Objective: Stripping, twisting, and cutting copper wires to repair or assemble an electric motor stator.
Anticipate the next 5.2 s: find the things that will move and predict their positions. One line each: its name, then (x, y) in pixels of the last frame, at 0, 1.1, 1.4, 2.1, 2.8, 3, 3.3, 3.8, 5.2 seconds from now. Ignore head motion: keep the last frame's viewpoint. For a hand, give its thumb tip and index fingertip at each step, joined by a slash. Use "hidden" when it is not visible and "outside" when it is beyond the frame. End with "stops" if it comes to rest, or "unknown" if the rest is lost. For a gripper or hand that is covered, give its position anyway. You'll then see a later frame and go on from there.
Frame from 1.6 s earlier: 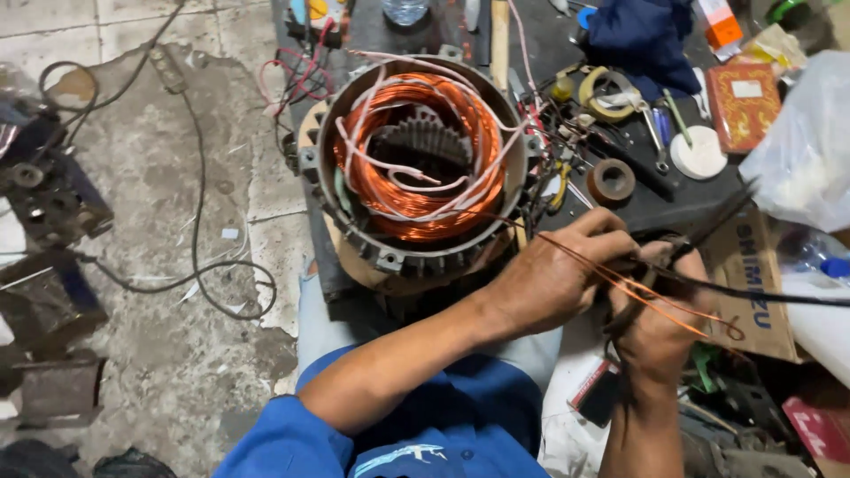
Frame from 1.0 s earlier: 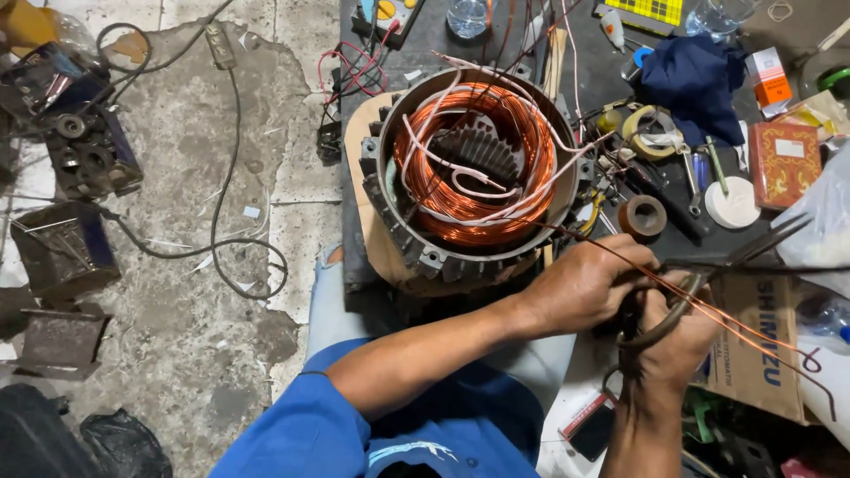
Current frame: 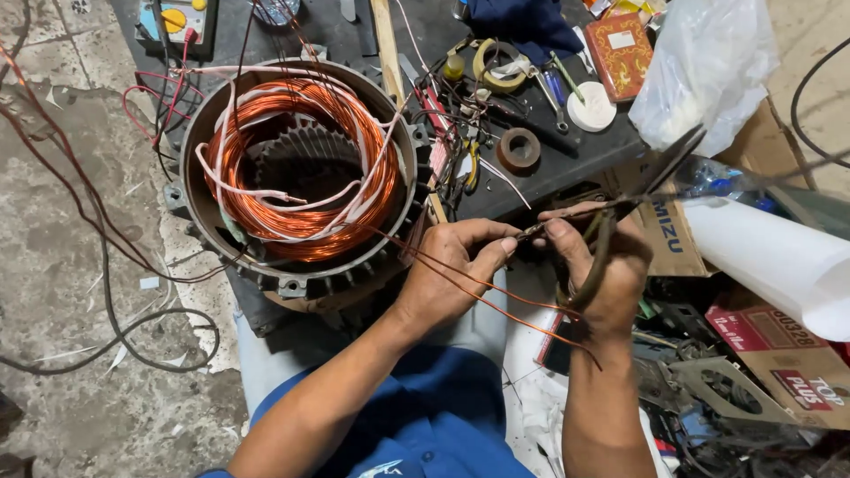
large metal scissors: (619, 212) (593, 214) (537, 280) (529, 293) (570, 287) (601, 272) (604, 252) (604, 232) (528, 280)
short dark cable with plug: (526, 235) (513, 237) (504, 231) (521, 256) (513, 245) (518, 254) (528, 270) (530, 270) (509, 261)
twisted dark wire length: (717, 190) (610, 149) (584, 122) (599, 203) hidden hidden hidden hidden hidden
left hand: (514, 238)/(521, 233) (504, 238)/(512, 238) (501, 230)/(509, 228) (517, 249)/(521, 253) (503, 249)/(517, 234) (510, 258)/(514, 228) (519, 265)/(527, 252) (524, 276)/(533, 276) (514, 179)/(512, 182)
right hand: (543, 221)/(555, 215) (558, 223)/(546, 224) (515, 312)/(516, 302) (503, 306)/(523, 320) (530, 299)/(527, 313) (548, 279)/(557, 264) (542, 262)/(555, 247) (545, 258)/(550, 245) (492, 308)/(494, 285)

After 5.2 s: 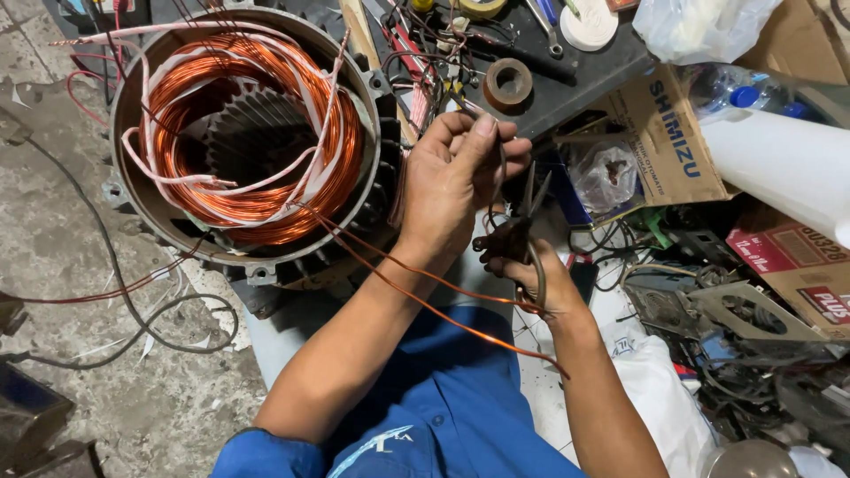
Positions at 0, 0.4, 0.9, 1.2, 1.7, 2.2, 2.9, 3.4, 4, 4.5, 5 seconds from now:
large metal scissors: (523, 228) (560, 205) (585, 204) (550, 210) (562, 208) (553, 224) (581, 206) (583, 214) (617, 191) (649, 48) (480, 51)
short dark cable with plug: (498, 212) (525, 208) (493, 206) (495, 213) (494, 212) (505, 217) (529, 164) (524, 165) (552, 148) (559, 22) (455, 44)
left hand: (488, 119)/(488, 123) (521, 228)/(514, 192) (481, 229)/(487, 196) (487, 226)/(493, 196) (504, 226)/(496, 193) (506, 171)/(518, 181) outside/(521, 4) outside (504, 21)/(447, 2) unknown
right hand: (488, 263)/(488, 239) (518, 218)/(521, 218) (539, 203)/(551, 194) (505, 221)/(515, 194) (505, 217)/(520, 198) (501, 225)/(498, 230) (541, 228)/(535, 230) (540, 244)/(536, 232) (565, 201)/(569, 193) (561, 65)/(568, 52) (450, 77)/(456, 69)

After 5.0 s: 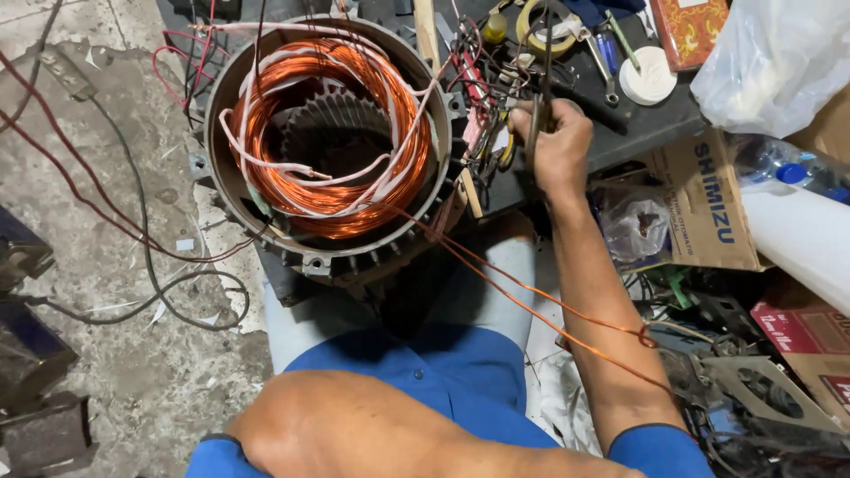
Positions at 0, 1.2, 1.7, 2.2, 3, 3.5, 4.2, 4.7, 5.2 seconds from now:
large metal scissors: (543, 96) (620, 14) (470, 110) (522, 53) (619, 19) (599, 26) outside outside outside
bundle of red and black lead wires: (494, 80) (552, 49) (554, 48) (583, 9) (578, 25) (563, 18) outside outside outside
motor stator with copper windings: (328, 143) (323, 147) (325, 147) (325, 151) (329, 152) (321, 161) stops
right hand: (511, 115)/(517, 108) (633, 31)/(621, 27) (469, 134)/(490, 104) (528, 63)/(527, 49) (614, 43)/(634, 28) (588, 55)/(606, 35) outside outside outside

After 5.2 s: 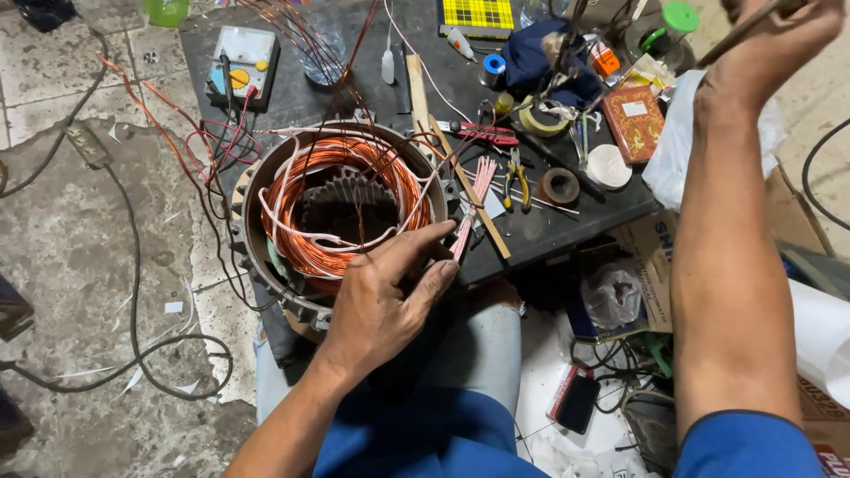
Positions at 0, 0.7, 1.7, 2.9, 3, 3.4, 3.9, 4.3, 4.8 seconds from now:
large metal scissors: (757, 20) (754, 69) (836, 66) hidden hidden (712, 34) (653, 76) (642, 93) (606, 107)
bundle of red and black lead wires: (578, 46) (606, 95) (683, 76) (641, 40) (634, 46) (562, 97) (558, 109) (570, 123) (561, 126)
left hand: (454, 268)/(451, 225) (494, 287)/(507, 261) (572, 173)/(563, 113) (636, 127)/(595, 54) (618, 102)/(567, 56) (505, 159)/(466, 112) (563, 135)/(555, 102) (573, 134)/(563, 102) (561, 128)/(557, 116)
right hand: outside (691, 70)/(708, 72) outside unknown

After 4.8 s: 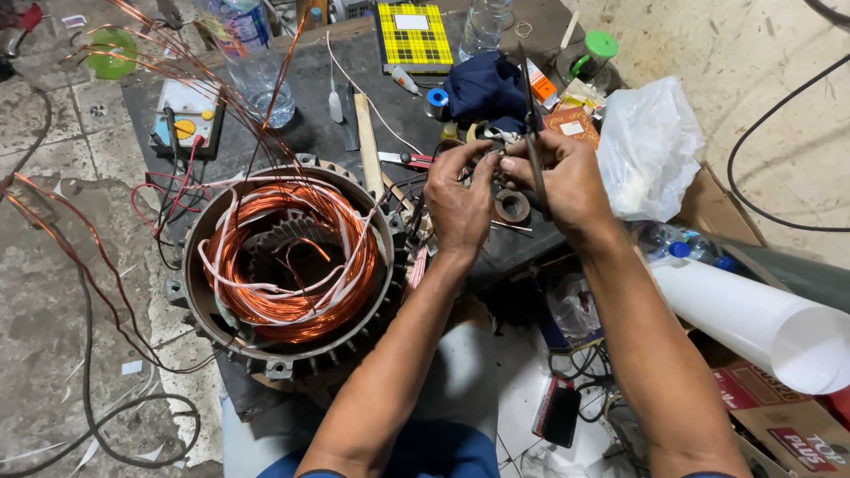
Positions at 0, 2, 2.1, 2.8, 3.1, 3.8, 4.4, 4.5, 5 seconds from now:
large metal scissors: (533, 133) outside (849, 187) (659, 147) (613, 144) (540, 317) (542, 305) (546, 314) (564, 312)
bundle of red and black lead wires: (494, 153) (710, 159) (702, 142) (529, 257) (500, 284) (486, 307) (486, 303) (493, 305) (481, 300)
left hand: (494, 155)/(489, 145) (634, 153)/(653, 110) (674, 176)/(694, 114) (507, 300)/(529, 309) (485, 322)/(510, 325) (472, 269)/(485, 265) (490, 292)/(487, 273) (496, 298)/(494, 280) (486, 288)/(485, 295)
right hand: (501, 163)/(510, 149) outside (797, 106)/(813, 94) (601, 107)/(607, 117) (561, 109)/(571, 116) (501, 354)/(504, 334) (499, 321)/(504, 306) (501, 320)/(509, 308) (505, 324)/(510, 312)

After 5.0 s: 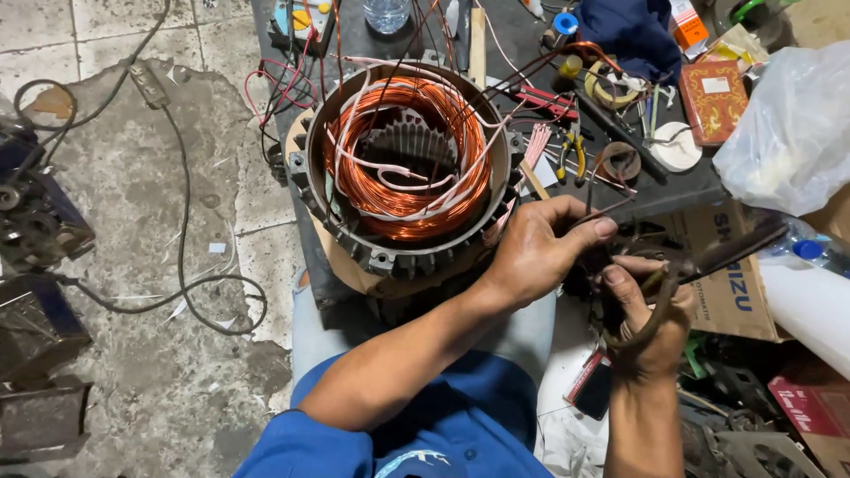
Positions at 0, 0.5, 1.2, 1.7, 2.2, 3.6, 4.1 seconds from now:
large metal scissors: (684, 270) (684, 264) (641, 296) (668, 284) (680, 277) (641, 295) (632, 295)
bundle of red and black lead wires: (591, 239) (601, 228) (606, 233) (619, 232) (612, 218) (585, 202) (568, 192)
left hand: (608, 224)/(601, 233) (604, 211)/(613, 190) (601, 200)/(602, 211) (621, 212)/(615, 213) (604, 200)/(603, 197) (608, 208)/(617, 208) (605, 202)/(611, 205)
right hand: (609, 270)/(617, 259) (619, 265)/(616, 256) (615, 268)/(624, 264) (629, 251)/(634, 252) (618, 266)/(630, 258) (611, 306)/(651, 330) (611, 310)/(648, 339)

